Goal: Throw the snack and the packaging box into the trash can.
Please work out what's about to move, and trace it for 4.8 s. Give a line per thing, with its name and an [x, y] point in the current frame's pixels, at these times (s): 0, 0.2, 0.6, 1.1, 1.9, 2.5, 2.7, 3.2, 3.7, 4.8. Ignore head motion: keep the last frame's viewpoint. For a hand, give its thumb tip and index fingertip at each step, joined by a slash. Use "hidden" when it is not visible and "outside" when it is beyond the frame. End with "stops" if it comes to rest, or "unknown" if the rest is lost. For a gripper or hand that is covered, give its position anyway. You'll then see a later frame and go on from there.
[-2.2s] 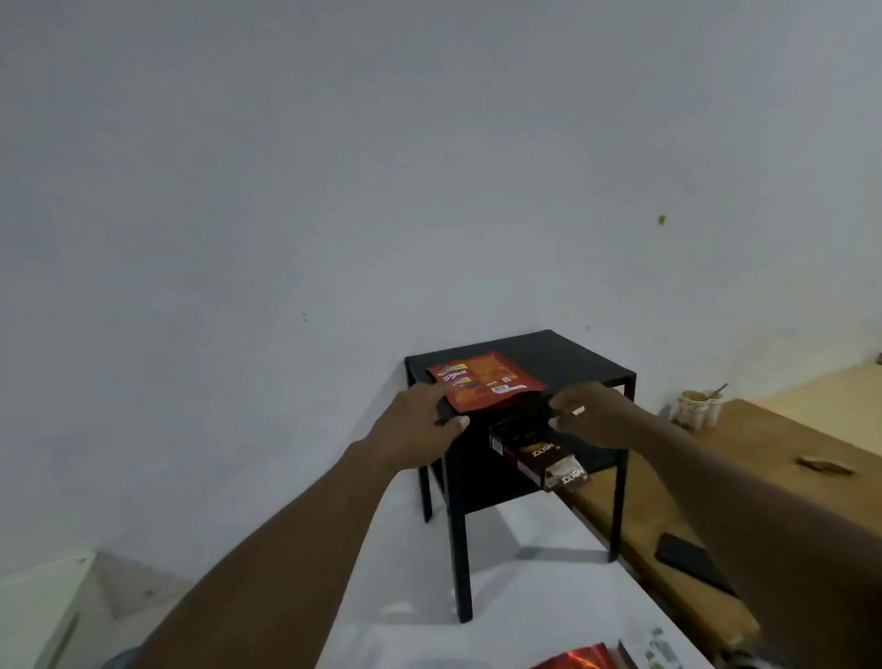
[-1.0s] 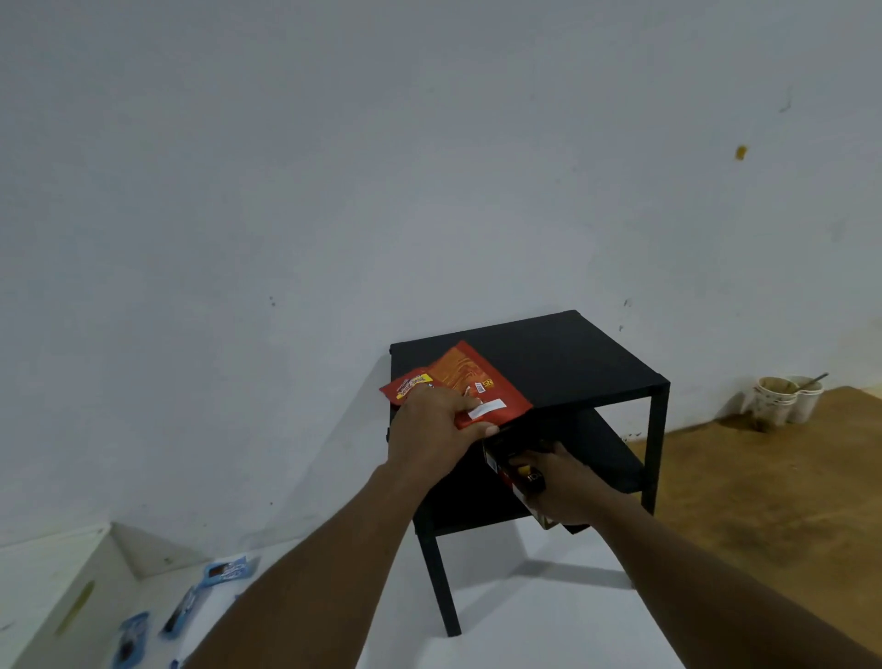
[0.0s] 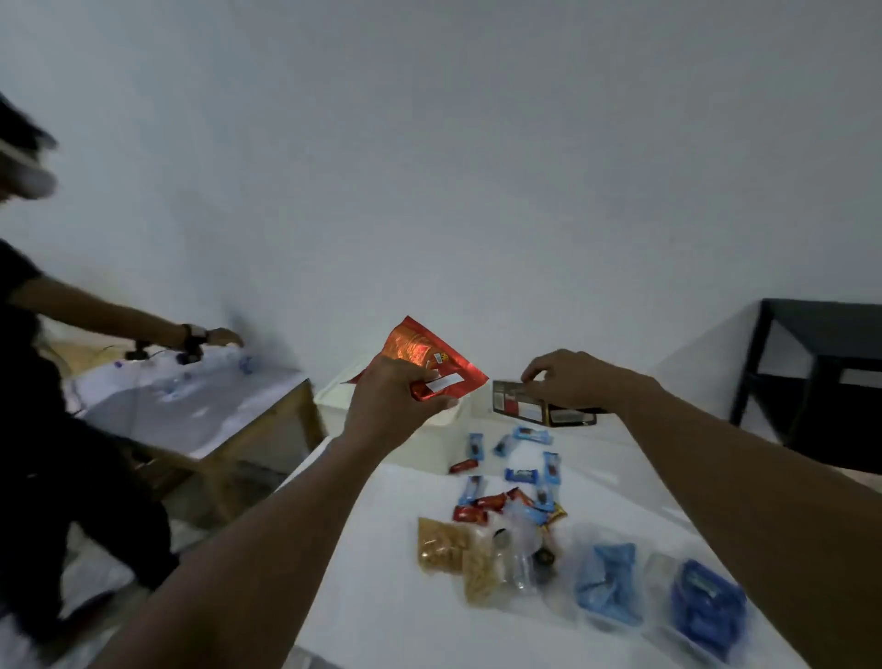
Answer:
orange-red snack pouch: [425, 363] [246, 484] outside outside hidden hidden hidden hidden hidden hidden
dark brown snack box: [542, 406] [338, 480] outside outside hidden hidden hidden hidden hidden hidden
red snack pouch with yellow label: outside outside outside outside outside outside outside outside [846, 634] outside
left hand: [458, 404]/[440, 381] [276, 514]/[259, 503] outside outside [438, 545]/[444, 552] outside outside outside [854, 658]/[855, 640] outside
right hand: [520, 389]/[522, 389] [298, 466]/[314, 466] outside outside [503, 571]/[493, 564] outside outside outside outside outside

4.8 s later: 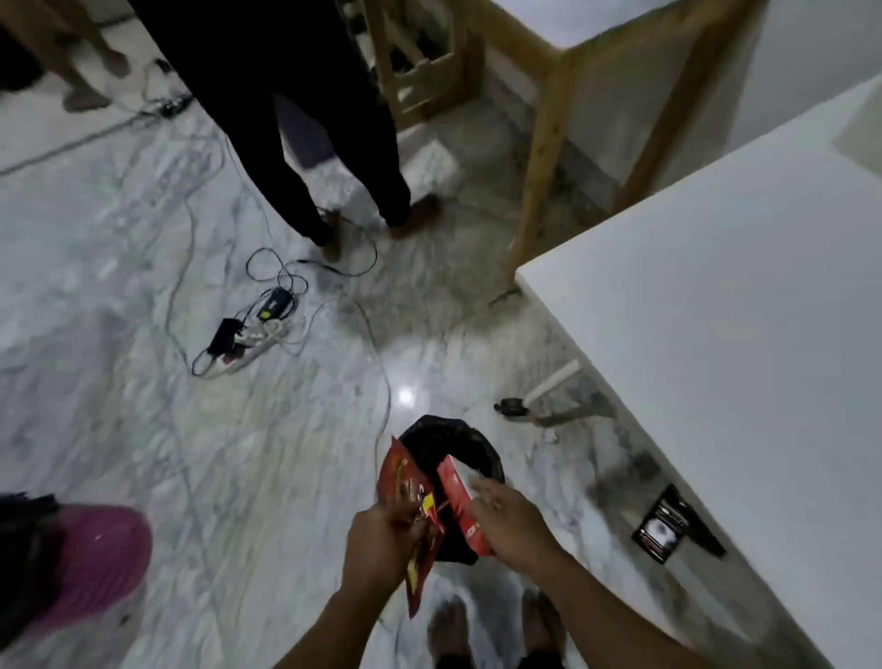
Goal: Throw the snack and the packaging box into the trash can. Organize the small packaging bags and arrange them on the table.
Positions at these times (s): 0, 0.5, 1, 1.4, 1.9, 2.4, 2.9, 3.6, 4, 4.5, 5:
red snack pouch with yellow label: [412, 517] [437, 496] [431, 555] hidden hidden hidden hidden hidden hidden hidden hidden
white and red small box: [464, 502] [449, 471] hidden hidden hidden hidden hidden hidden hidden hidden hidden
left hand: [426, 528]/[426, 510] [427, 497]/[424, 501] [530, 466]/[521, 445] outside unknown
right hand: [469, 503]/[465, 483] [456, 478]/[461, 473] [620, 444]/[605, 437] unknown

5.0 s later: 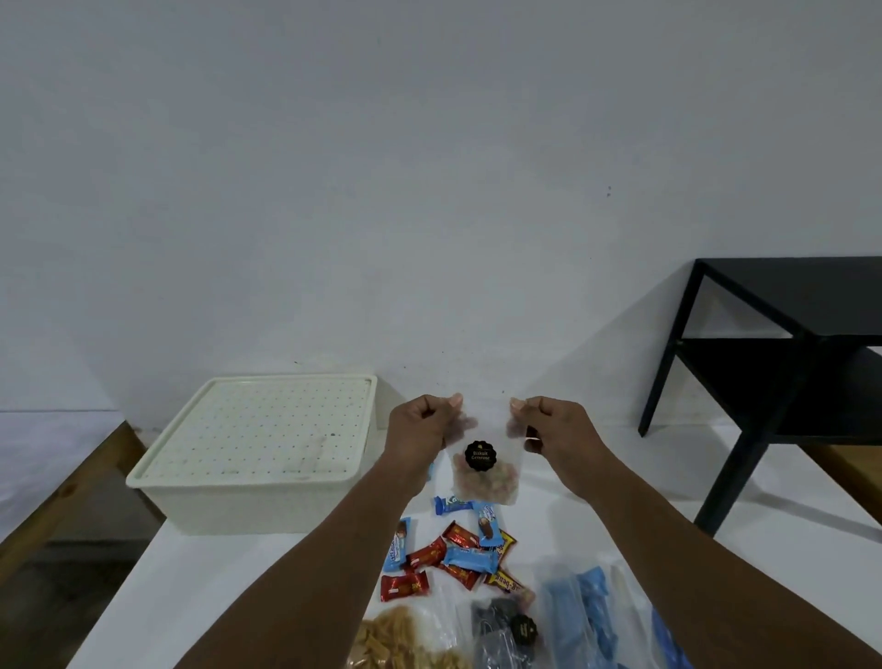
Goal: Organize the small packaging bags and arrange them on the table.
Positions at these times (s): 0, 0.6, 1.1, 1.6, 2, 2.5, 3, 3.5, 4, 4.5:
clear bag of pink snacks: [484, 458] [490, 461] [481, 453] [481, 453] [491, 452] [514, 452] [550, 421] [552, 410] [558, 403] [549, 423]
left hand: [460, 398]/[462, 410] [478, 403]/[477, 416] [459, 399]/[465, 417] [479, 412]/[484, 422] [479, 431]/[480, 423] [490, 442]/[504, 429] [525, 411]/[534, 401] [531, 407]/[535, 397] [537, 413]/[532, 407] [501, 564]/[503, 556]
right hand: [513, 400]/[508, 419] [500, 397]/[498, 411] [500, 395]/[505, 405] [493, 389]/[492, 396] [513, 412]/[496, 391] [536, 406]/[539, 393] [568, 417]/[556, 408] [562, 410]/[553, 404] [571, 404]/[564, 401] [540, 552]/[534, 555]

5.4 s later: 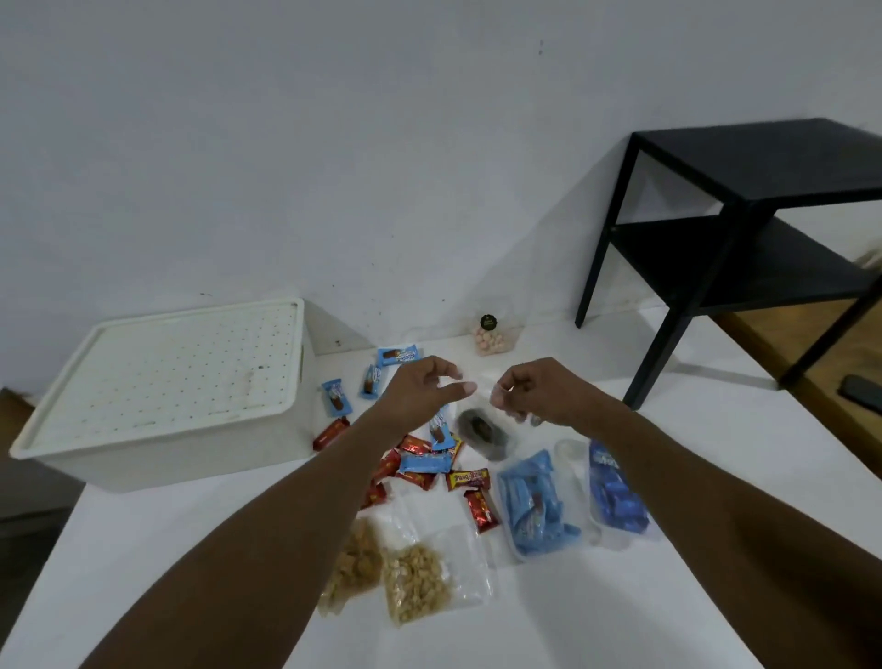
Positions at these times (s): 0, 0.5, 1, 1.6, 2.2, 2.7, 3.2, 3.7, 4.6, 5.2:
clear bag of dark snacks: [484, 425] [483, 430] [475, 416] [467, 405] [467, 413] [477, 409] [474, 412] [493, 398] [476, 328] [461, 321]
left hand: [473, 388]/[459, 382] [466, 358]/[464, 364] [450, 349]/[453, 360] [451, 337]/[448, 347] [463, 343]/[465, 350] [450, 339]/[452, 354] [468, 355]/[467, 374] [473, 360]/[471, 356] [449, 326]/[460, 315] [440, 324]/[441, 317]
right hand: [492, 403]/[498, 405] [509, 363]/[507, 367] [505, 346]/[501, 356] [483, 331]/[476, 341] [483, 341]/[479, 350] [488, 337]/[488, 344] [492, 330]/[506, 325] [513, 348]/[510, 321] [487, 313]/[479, 308] [476, 311]/[469, 307]

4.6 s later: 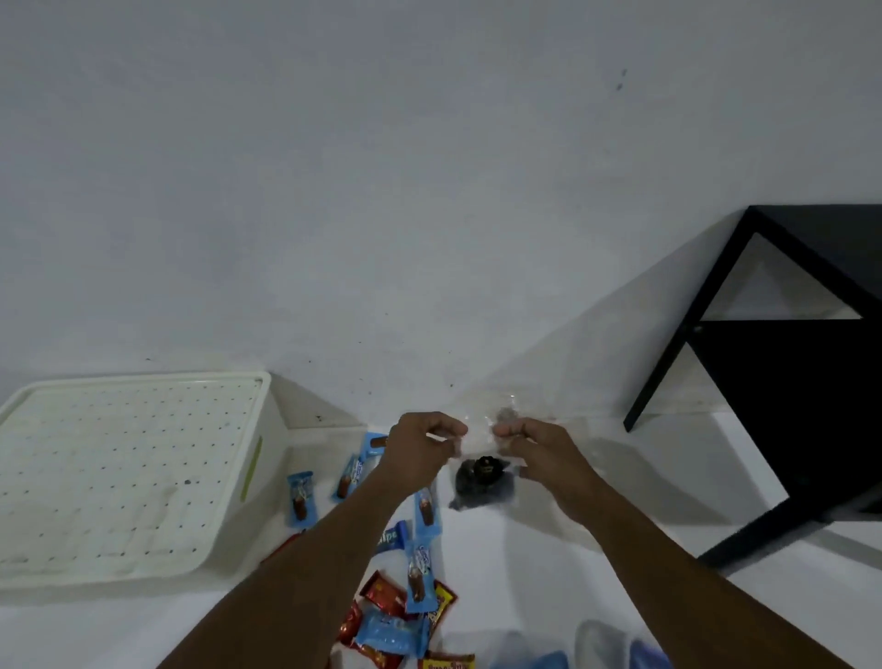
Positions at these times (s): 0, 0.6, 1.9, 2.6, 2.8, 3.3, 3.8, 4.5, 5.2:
clear bag of dark snacks: [482, 472] [465, 443] stops
left hand: [448, 451]/[464, 441] [444, 423]/[446, 414] outside outside outside outside outside outside outside
right hand: [502, 443]/[492, 434] [493, 412]/[484, 405] outside outside outside outside outside outside outside

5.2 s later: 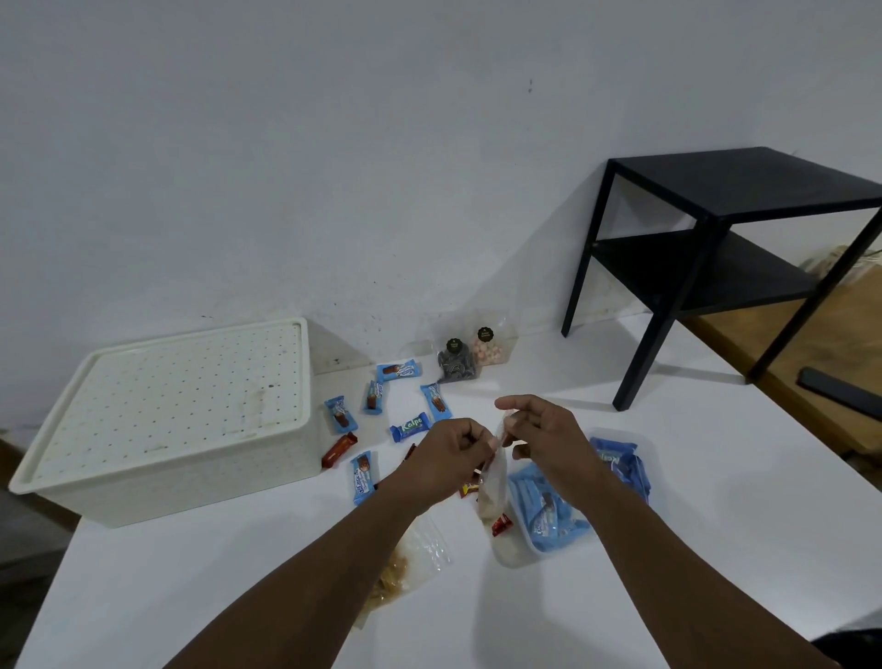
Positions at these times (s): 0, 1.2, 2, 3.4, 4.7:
clear bag of pale yellow snacks: [492, 486] [505, 363] [499, 340] [479, 364] [479, 364]
clear bag of brown crackers: [391, 575] [391, 575] [391, 575] [404, 451] [423, 450]
left hand: [492, 441]/[495, 449] [491, 350]/[503, 342] [460, 378]/[465, 374] [368, 417]/[366, 423] [396, 402]/[405, 415]
right hand: [510, 424]/[495, 407] [522, 336]/[514, 331] [495, 351]/[490, 348] [422, 413]/[423, 415] [425, 391]/[429, 411]

